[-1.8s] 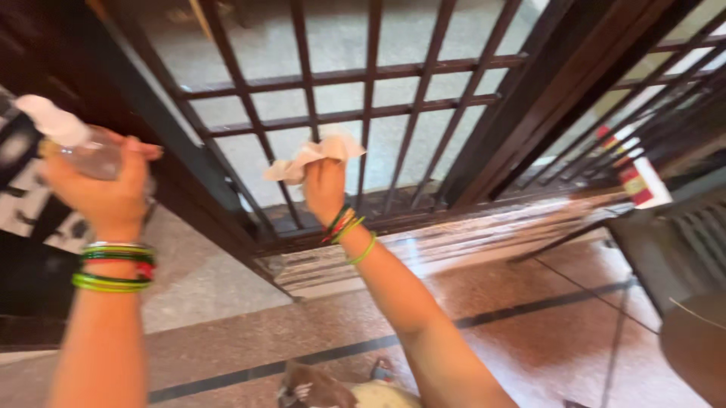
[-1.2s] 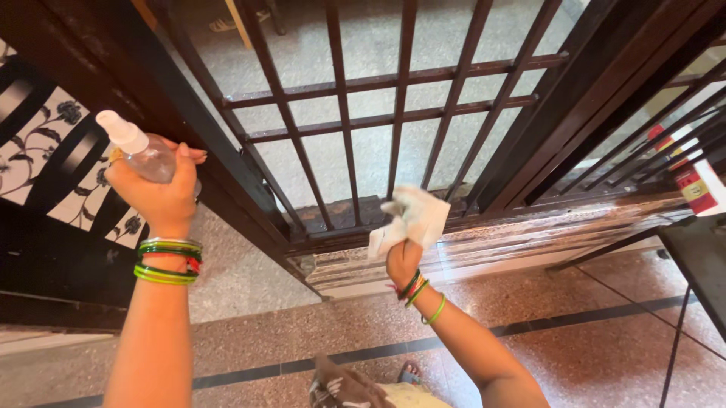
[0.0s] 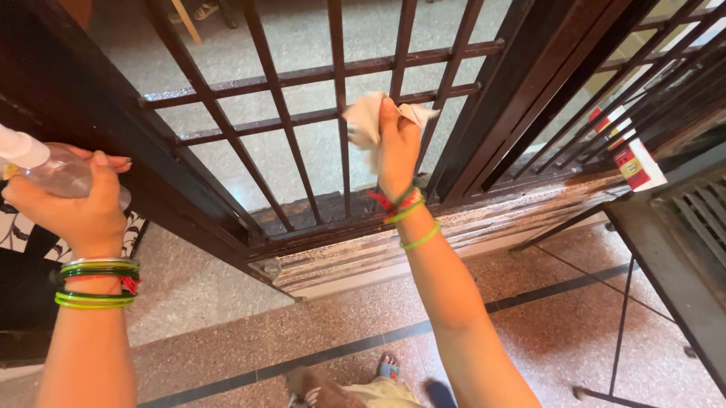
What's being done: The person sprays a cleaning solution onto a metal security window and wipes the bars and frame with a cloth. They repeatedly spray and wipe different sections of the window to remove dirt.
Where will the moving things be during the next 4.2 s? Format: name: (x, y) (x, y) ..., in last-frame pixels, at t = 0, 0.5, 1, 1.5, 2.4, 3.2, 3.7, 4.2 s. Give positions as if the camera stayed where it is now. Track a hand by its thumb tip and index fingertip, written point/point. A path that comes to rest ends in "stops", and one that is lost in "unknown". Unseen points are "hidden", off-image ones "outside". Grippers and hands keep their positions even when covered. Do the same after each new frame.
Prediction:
clear spray bottle with white nozzle: (54, 170) (124, 182) (199, 135) (197, 137) (173, 132) (170, 127) (186, 128) (170, 136)
white wiping cloth: (377, 120) (376, 168) (406, 207) (402, 128) (440, 188) (435, 167) (554, 98) (590, 44)
left hand: (97, 162)/(59, 157) (167, 160)/(116, 152) (240, 145)/(215, 121) (233, 142)/(218, 126) (216, 147)/(201, 128) (214, 143)/(200, 125) (222, 143)/(201, 126) (201, 147)/(191, 129)
right hand: (385, 116)/(377, 130) (367, 158)/(365, 156) (401, 210)/(415, 194) (418, 115)/(415, 114) (450, 198)/(474, 183) (425, 161)/(417, 164) (557, 128)/(572, 111) (517, 38)/(520, 9)

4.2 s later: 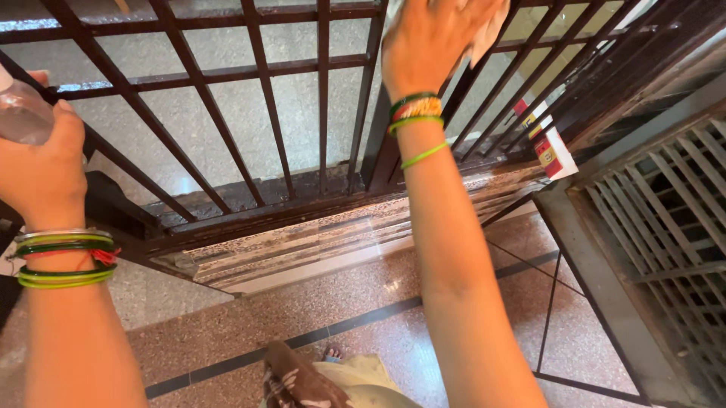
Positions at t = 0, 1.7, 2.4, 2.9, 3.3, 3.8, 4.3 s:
white wiping cloth: (485, 32) (472, 1) (365, 171) (361, 222) (353, 197) (350, 200) (356, 188)
right hand: (418, 22)/outside (390, 4)/outside (363, 188)/(360, 174) (371, 229)/(376, 216) (349, 214)/(354, 182) (350, 207)/(355, 179) (349, 204)/(355, 172)

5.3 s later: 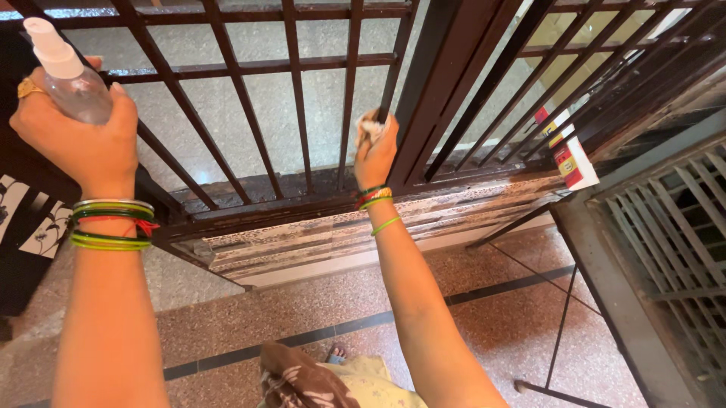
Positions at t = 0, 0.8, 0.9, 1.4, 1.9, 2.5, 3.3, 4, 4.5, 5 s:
clear spray bottle with white nozzle: (76, 88) (73, 96) (71, 97) (72, 96) (68, 97) (69, 98) (70, 99) (65, 106) (86, 102) (44, 91)
white wiping cloth: (370, 126) (332, 101) (341, 99) (328, 186) (282, 114) (301, 205) (259, 197) (176, 140) (231, 199) (149, 116)
left hand: (109, 105)/(98, 85) (113, 113)/(97, 89) (111, 111)/(90, 87) (112, 112)/(93, 89) (108, 108)/(84, 89) (115, 103)/(86, 95) (111, 102)/(80, 104) (105, 101)/(76, 83) (115, 105)/(86, 89) (84, 110)/(55, 97)
right hand: (370, 130)/(371, 114) (345, 94)/(349, 81) (346, 103)/(348, 75) (335, 186)/(331, 177) (289, 94)/(288, 91) (306, 210)/(309, 186) (266, 188)/(269, 178) (183, 130)/(187, 119) (242, 204)/(242, 187) (145, 130)/(157, 102)

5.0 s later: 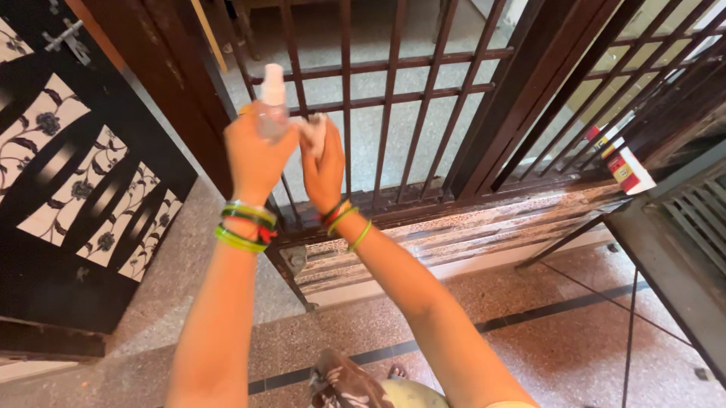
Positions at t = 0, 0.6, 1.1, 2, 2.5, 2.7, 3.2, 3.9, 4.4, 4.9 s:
clear spray bottle with white nozzle: (272, 113) (199, 117) (201, 124) (191, 180) (168, 264) (164, 272) (166, 290) (155, 302) (158, 305) (173, 290)
white wiping cloth: (314, 133) (312, 222) (277, 143) (268, 213) (193, 103) (238, 182) (262, 226) (134, 77) (265, 245) (106, 65)
left hand: (294, 125)/(276, 118) (222, 116)/(214, 114) (222, 122)/(217, 122) (220, 179)/(207, 166) (192, 251)/(184, 249) (190, 261)/(179, 257) (191, 279)/(185, 276) (178, 289)/(168, 285) (179, 292)/(169, 289) (196, 278)/(185, 274)
right hand: (311, 143)/(321, 122) (320, 230)/(328, 210) (277, 142)/(273, 133) (277, 215)/(281, 184) (181, 123)/(196, 85) (227, 197)/(243, 175) (283, 241)/(274, 217) (167, 101)/(115, 61) (268, 250)/(236, 243) (174, 90)/(172, 33)

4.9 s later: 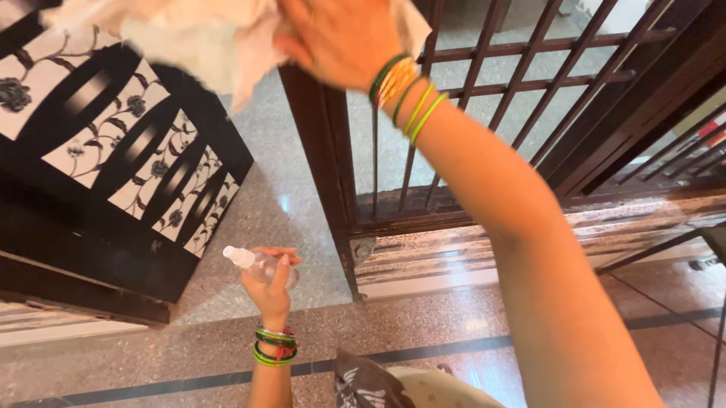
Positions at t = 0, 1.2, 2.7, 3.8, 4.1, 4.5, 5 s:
clear spray bottle with white nozzle: (263, 266) (281, 267) (294, 268) (349, 163) (352, 159) stops
white wiping cloth: (227, 40) (312, 209) (331, 140) (360, 223) (361, 222) (362, 239) (372, 217)
left hand: (284, 257)/(274, 251) (305, 264)/(296, 254) (306, 267)/(307, 232) (363, 176)/(356, 119) (364, 172)/(357, 114) stops
right hand: (285, 66)/(287, 7) (349, 214)/(324, 205) (328, 150)/(334, 125) (359, 239)/(364, 217) (359, 228)/(367, 214) (377, 246)/(368, 227) (368, 234)/(374, 201)

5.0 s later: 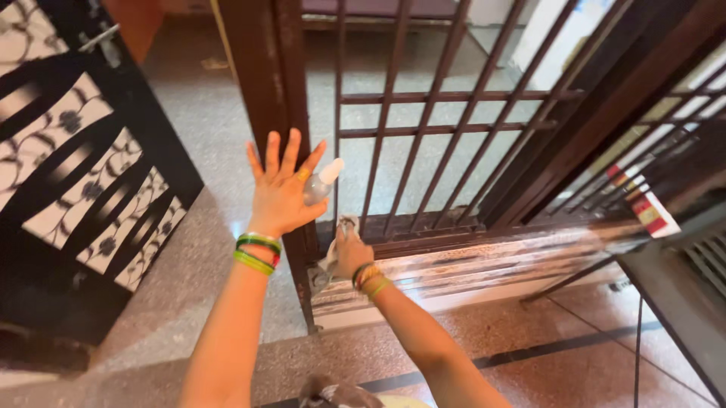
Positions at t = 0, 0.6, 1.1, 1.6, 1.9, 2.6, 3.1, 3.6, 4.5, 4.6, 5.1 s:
clear spray bottle with white nozzle: (318, 186) (317, 181) (317, 182) (316, 188) (371, 294) (499, 243) (549, 195) (499, 186) (553, 207) (550, 209) hidden
white wiping cloth: (338, 243) (346, 233) (378, 236) (374, 267) (384, 269) (413, 276) (386, 145) (376, 172) (380, 176) (380, 175) (381, 181)
left hand: (325, 201)/(324, 145) (326, 196)/(321, 143) (325, 197)/(324, 144) (328, 205)/(325, 153) (389, 295)/(377, 243) (408, 293)/(409, 271) (379, 163)/(378, 138) (359, 177)/(360, 144) (369, 180)/(371, 163) stops
right hand: (335, 260)/(339, 227) (345, 251)/(343, 221) (378, 249)/(374, 227) (381, 276)/(372, 247) (371, 314)/(366, 280) (482, 252)/(495, 240) (530, 201)/(562, 158) (480, 189)/(497, 150) (533, 196)/(568, 178) (529, 200)/(558, 182) (391, 320)/(372, 301)

